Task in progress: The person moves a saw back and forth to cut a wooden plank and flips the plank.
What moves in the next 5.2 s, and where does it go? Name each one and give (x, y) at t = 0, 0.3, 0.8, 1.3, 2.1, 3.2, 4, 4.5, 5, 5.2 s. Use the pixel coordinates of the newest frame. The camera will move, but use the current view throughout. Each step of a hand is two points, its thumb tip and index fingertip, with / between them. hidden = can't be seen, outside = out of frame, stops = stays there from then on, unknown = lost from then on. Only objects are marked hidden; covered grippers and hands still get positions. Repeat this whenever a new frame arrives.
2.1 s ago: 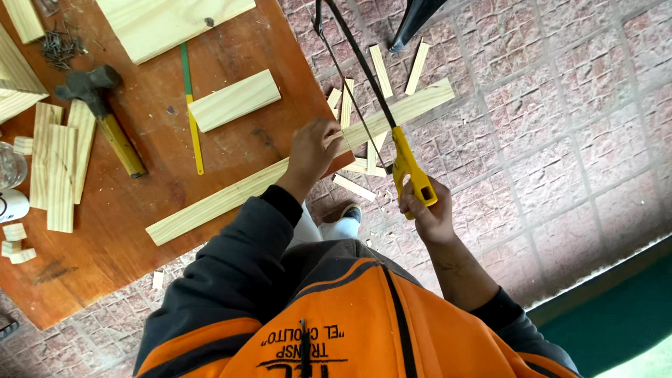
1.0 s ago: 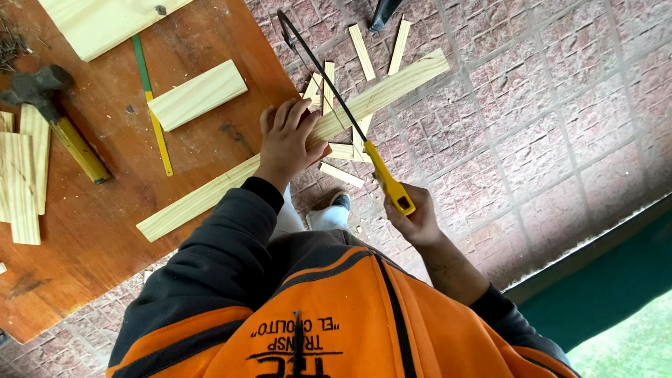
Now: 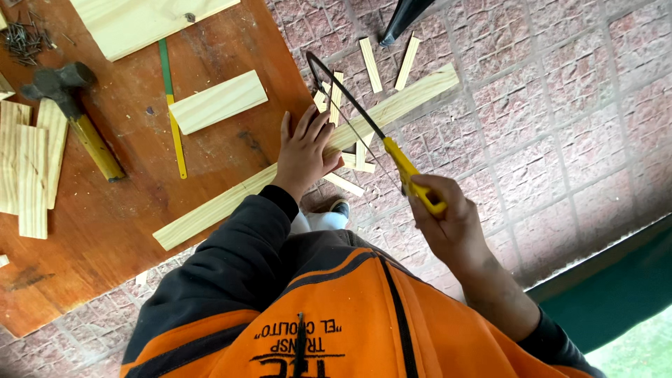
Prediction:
hacksaw with yellow handle: (378, 132) (353, 80) (344, 78) (405, 170) (395, 174) (376, 143) (371, 104) (363, 105) (359, 116) (364, 109)
long narrow wooden plank: (309, 156) (307, 157) (311, 156) (307, 158) (311, 149) (325, 145) stops
left hand: (339, 154)/(332, 127) (340, 156)/(331, 130) (341, 153)/(332, 129) (342, 151)/(331, 129) (346, 149)/(333, 129) (349, 144)/(333, 131) stops
right hand: (411, 199)/(413, 178) (374, 139)/(379, 123) (365, 145)/(369, 128) (440, 248)/(443, 225) (421, 249)/(426, 257) (402, 218)/(403, 225) (393, 185)/(396, 197) (387, 190)/(389, 196) (381, 205)/(383, 204) (393, 208)/(387, 206)

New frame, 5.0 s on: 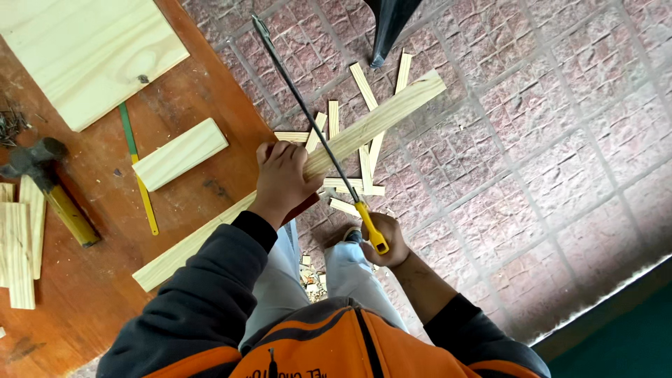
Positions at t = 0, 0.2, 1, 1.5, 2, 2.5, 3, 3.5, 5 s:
hacksaw with yellow handle: (326, 147) (321, 141) (340, 188) (310, 133) (351, 186) (348, 116) (352, 116) (347, 170) (334, 133)
long narrow wooden plank: (291, 181) (291, 180) (298, 169) (294, 174) (295, 175) (289, 177) (289, 178) (289, 175) (277, 184)
left hand: (319, 179)/(301, 165) (322, 177)/(303, 158) (318, 170)/(305, 146) (319, 173)/(305, 155) stops
right hand: (361, 240)/(366, 239) (368, 245)/(364, 243) (381, 255)/(385, 257) (353, 221)/(358, 224) (382, 256)/(384, 257) (353, 222)/(358, 228) (350, 219)/(354, 221) (360, 235)/(360, 235) (356, 208)/(360, 212)

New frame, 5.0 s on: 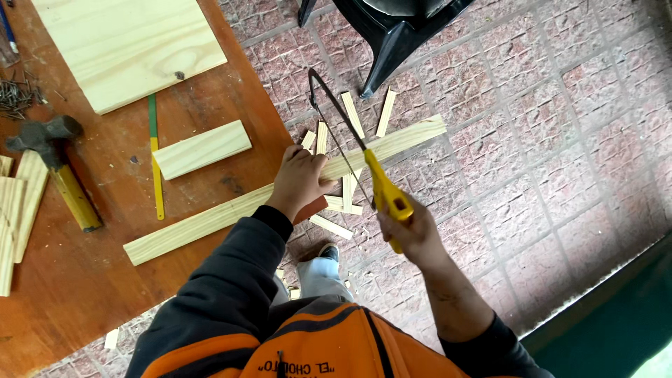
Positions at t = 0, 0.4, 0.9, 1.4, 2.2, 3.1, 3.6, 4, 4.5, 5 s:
hacksaw with yellow handle: (363, 148) (361, 139) (335, 97) (362, 130) (353, 162) (354, 165) (368, 182) (354, 156) (361, 170) (363, 168)
long narrow wooden plank: (288, 190) (283, 192) (288, 189) (292, 189) (286, 206) (288, 200) (291, 200) (295, 198) (298, 197) (301, 195)
left hand: (330, 184)/(322, 164) (329, 182)/(319, 166) (331, 185)/(322, 165) (326, 186)/(329, 171) (327, 198)/(317, 180) (331, 195)/(320, 177) stops
right hand: (376, 214)/(378, 219) (395, 166)/(383, 187) (355, 117)/(350, 137) (393, 199)/(384, 201) (384, 234)/(374, 236) (386, 238)/(378, 240) (402, 251)/(398, 266) (379, 217)/(375, 238) (393, 242)/(389, 261) (393, 225)/(394, 248)

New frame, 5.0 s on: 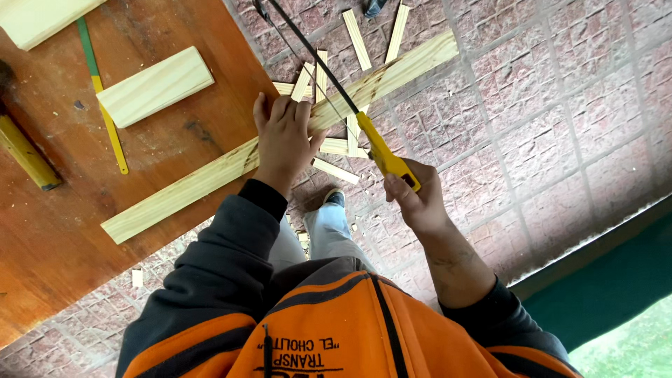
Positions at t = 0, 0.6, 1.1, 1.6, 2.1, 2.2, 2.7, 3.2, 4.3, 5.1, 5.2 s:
hacksaw with yellow handle: (349, 102) (329, 93) (333, 91) (342, 102) (354, 106) (362, 103) (366, 97) (351, 104) (347, 88) stops
left hand: (320, 137)/(306, 116) (322, 135)/(305, 115) (322, 134)/(306, 116) (323, 131)/(307, 115) (328, 132)/(308, 111) (329, 133)/(308, 111) (330, 134)/(309, 111) (329, 133)/(308, 111) (329, 129)/(309, 117) stops
right hand: (386, 174)/(388, 200) (363, 174)/(370, 197) (369, 177)/(370, 198) (382, 187)/(383, 203) (397, 188)/(390, 194) (409, 177)/(399, 185) (407, 172)/(397, 184) (394, 188)/(383, 188) (374, 180)/(366, 184) (376, 186)/(371, 196) (379, 184)/(374, 193)

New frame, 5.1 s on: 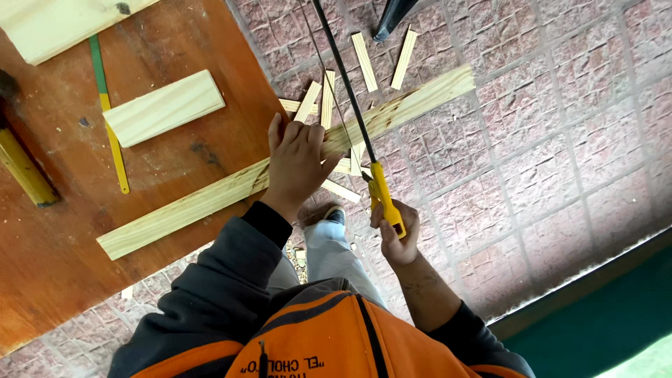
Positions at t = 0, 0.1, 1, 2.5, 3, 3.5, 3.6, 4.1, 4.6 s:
hacksaw with yellow handle: (359, 120) (360, 119) (365, 127) (366, 141) (359, 139) (344, 145) (353, 127) (354, 128) (359, 146)
long narrow wooden plank: (289, 164) (287, 166) (285, 168) (254, 174) (281, 164) (286, 160) stops
left hand: (341, 153)/(319, 142) (339, 153)/(318, 142) (344, 152)/(319, 142) (331, 157)/(319, 139) (315, 163)/(306, 139) (321, 161)/(306, 139) (323, 159)/(306, 139) stops
right hand: (384, 219)/(379, 228) (387, 217)/(381, 225) (396, 226)/(389, 235) (390, 230)/(389, 237) (386, 240)/(383, 245) (370, 237)/(371, 243) (368, 229)/(369, 237) (374, 225)/(377, 239) (374, 234)/(379, 248)

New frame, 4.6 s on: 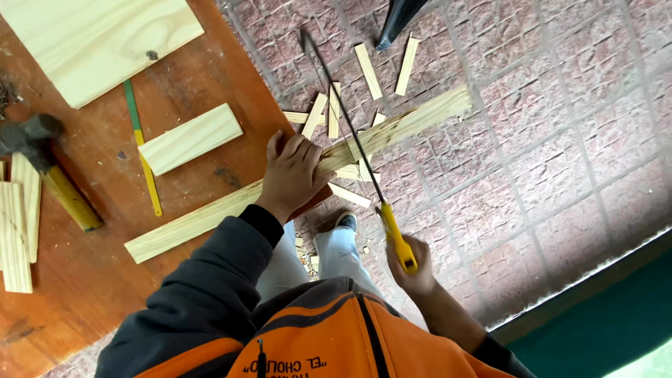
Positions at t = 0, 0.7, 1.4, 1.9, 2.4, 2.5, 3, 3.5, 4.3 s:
hacksaw with yellow handle: (365, 162) (376, 136) (335, 81) (392, 168) (371, 126) (392, 152) (338, 94) (344, 86) (370, 113)
long narrow wooden plank: (300, 174) (300, 173) (300, 171) (301, 174) (305, 172) (304, 172) (309, 171) (311, 170) (322, 165)
right hand: (384, 242)/(388, 254) (400, 227)/(399, 236) (355, 157)/(360, 166) (426, 242)/(433, 260) (400, 194)/(401, 201) (424, 232)/(429, 238) (367, 175)/(370, 173) (375, 172)/(376, 173) (385, 195)/(384, 199)

